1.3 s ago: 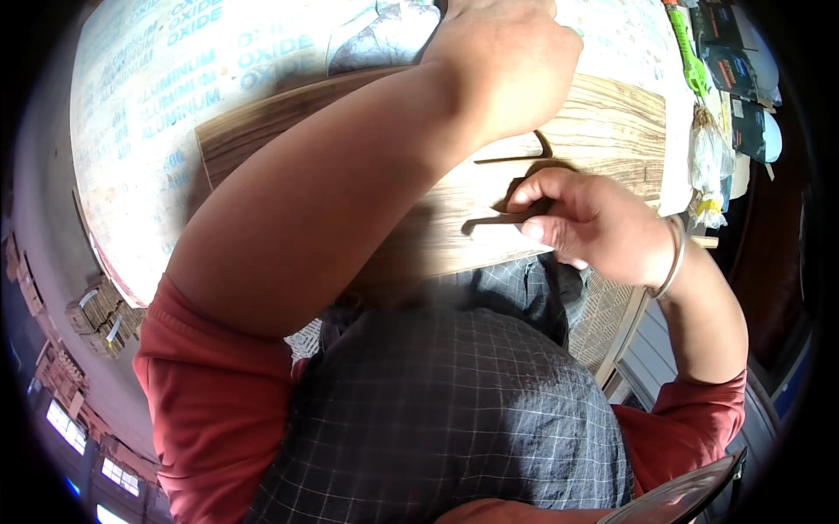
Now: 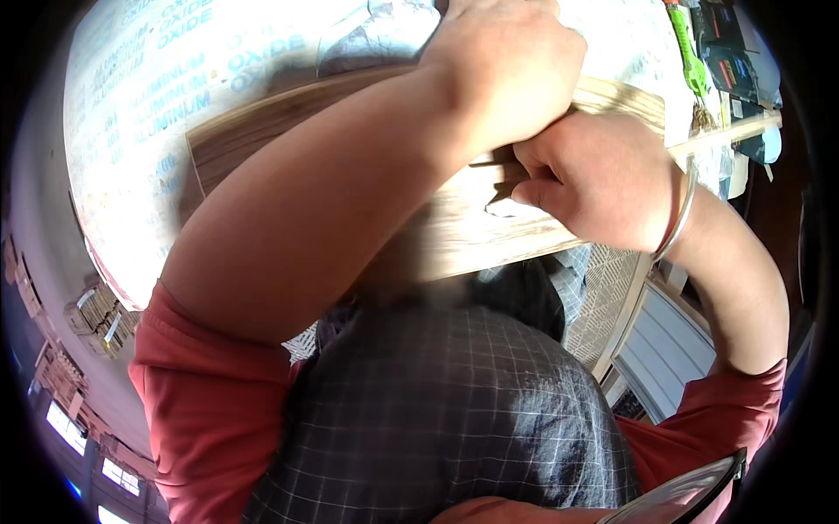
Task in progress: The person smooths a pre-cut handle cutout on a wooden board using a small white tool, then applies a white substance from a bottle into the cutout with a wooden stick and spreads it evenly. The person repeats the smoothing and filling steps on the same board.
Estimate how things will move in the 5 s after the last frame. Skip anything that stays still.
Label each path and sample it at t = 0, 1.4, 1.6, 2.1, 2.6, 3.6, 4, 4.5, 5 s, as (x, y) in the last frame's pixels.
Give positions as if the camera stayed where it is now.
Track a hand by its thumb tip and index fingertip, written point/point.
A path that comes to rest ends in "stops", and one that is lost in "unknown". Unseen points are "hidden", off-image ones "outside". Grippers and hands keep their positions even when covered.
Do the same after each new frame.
wooden stick with white sandpaper tip: (522, 199) (524, 200) (505, 200) (505, 205) (514, 257) (560, 185) (531, 195) (662, 77) (516, 199)
left hand: (560, 58)/(553, 52) (548, 62)/(542, 59) (553, 65)/(547, 61) (549, 67)/(546, 62) (536, 54)/(532, 54) (551, 63)/(541, 57) (544, 55)/(539, 60) (542, 60)/(541, 52) (544, 62)/(538, 60)
right hand: (526, 191)/(549, 188) (527, 197)/(529, 177) (512, 194)/(537, 188) (519, 202)/(531, 183) (514, 239)/(485, 202) (570, 178)/(590, 164) (533, 190)/(541, 178) (562, 159)/(556, 155) (535, 178)/(555, 170)

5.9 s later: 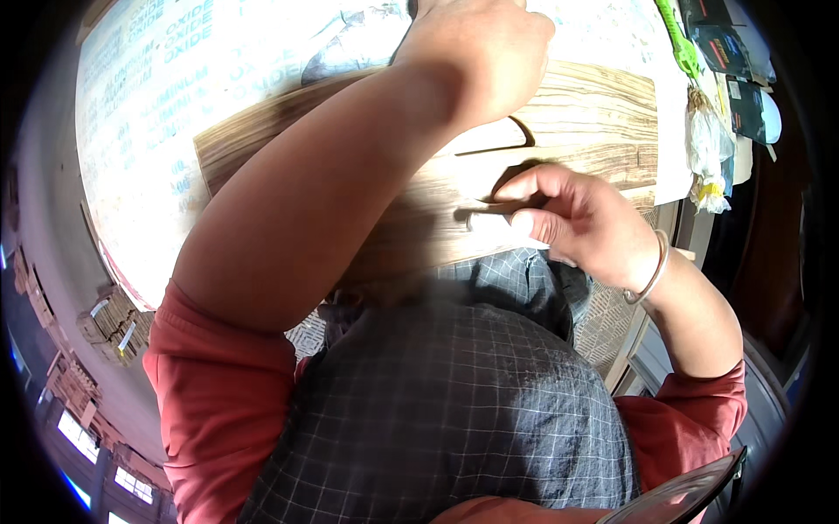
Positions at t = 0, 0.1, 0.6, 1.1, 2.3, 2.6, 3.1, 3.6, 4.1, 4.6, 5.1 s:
wooden stick with white sandpaper tip: (509, 229) (507, 241) (516, 235) (535, 166) (499, 70) (401, 165) (454, 195) (428, 178) (471, 189) (508, 208) (459, 232)
left hand: (527, 45)/(527, 52) (524, 45)/(521, 51) (523, 45)/(514, 52) (524, 46)/(516, 49) (492, 107)/(548, 40) (371, 200)/(444, 171) (446, 210)/(465, 180) (394, 205)/(467, 176) (483, 200)/(464, 173) (523, 210)/(506, 171) (463, 243)/(455, 187)
right hand: (509, 218)/(499, 205) (504, 225)/(482, 209) (520, 227)/(517, 204) (552, 169)/(563, 153) (620, 85)/(605, 69) (591, 30)/(581, 16) (589, 25)/(570, 24) (591, 30)/(574, 26) (588, 32)/(568, 29) (584, 26)/(563, 21) (580, 28)/(558, 26)

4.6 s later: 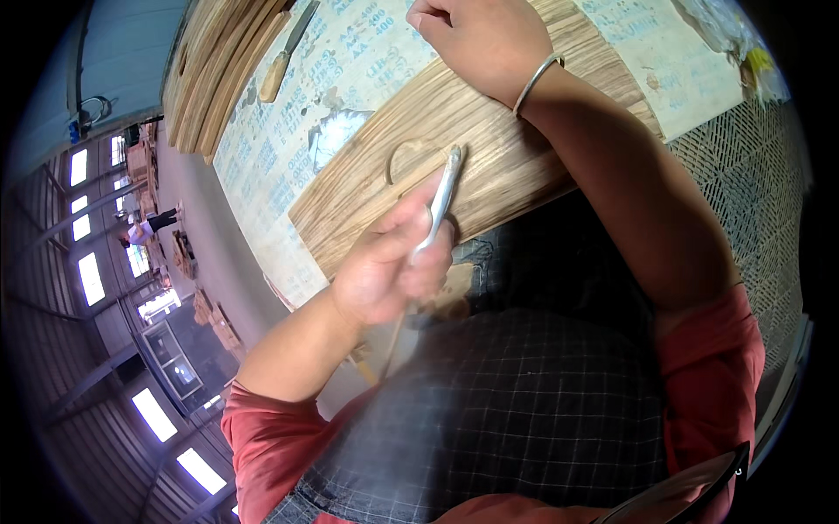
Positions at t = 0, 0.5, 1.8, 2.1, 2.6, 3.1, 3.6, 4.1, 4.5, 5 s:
wooden stick with white sandpaper tip: (439, 207) (429, 235) (398, 201) (387, 205) (384, 198) (389, 207) (407, 199) (388, 207) (392, 204) (401, 196)
left hand: (420, 208)/(454, 175) (419, 243)/(428, 201) (397, 233)/(428, 185) (388, 236)/(416, 193) (379, 230)/(416, 193) (382, 231)/(426, 196) (403, 223)/(438, 187) (393, 229)/(424, 193) (406, 223)/(429, 183) (406, 221)/(432, 181)

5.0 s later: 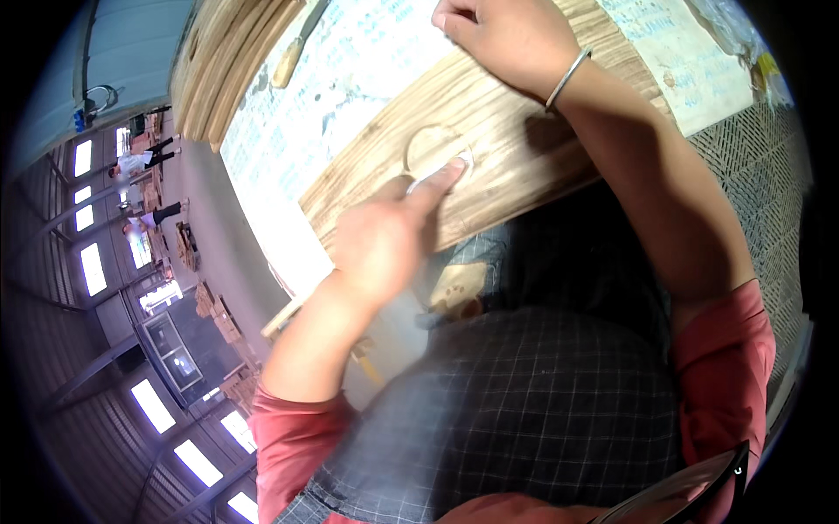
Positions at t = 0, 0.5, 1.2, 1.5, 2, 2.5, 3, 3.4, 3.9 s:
wooden stick with white sandpaper tip: (417, 186) (396, 205) (398, 206) (405, 182) outside (507, 150) (501, 156) (486, 165) (502, 164)
left hand: (422, 213)/(450, 171) (406, 221)/(433, 185) (407, 225)/(431, 188) (412, 198)/(371, 137) (350, 117)/(337, 86) (397, 66)/(371, 28) (416, 62)/(395, 25) (418, 64)/(398, 29) (421, 64)/(405, 30)
right hand: (451, 16)/(455, 23) (450, 18)/(453, 26) (461, 17)/(468, 20) (428, 126)/(436, 108) outside (533, 165)/(491, 159) (527, 179)/(478, 165) (508, 182)/(467, 171) (532, 180)/(475, 174)

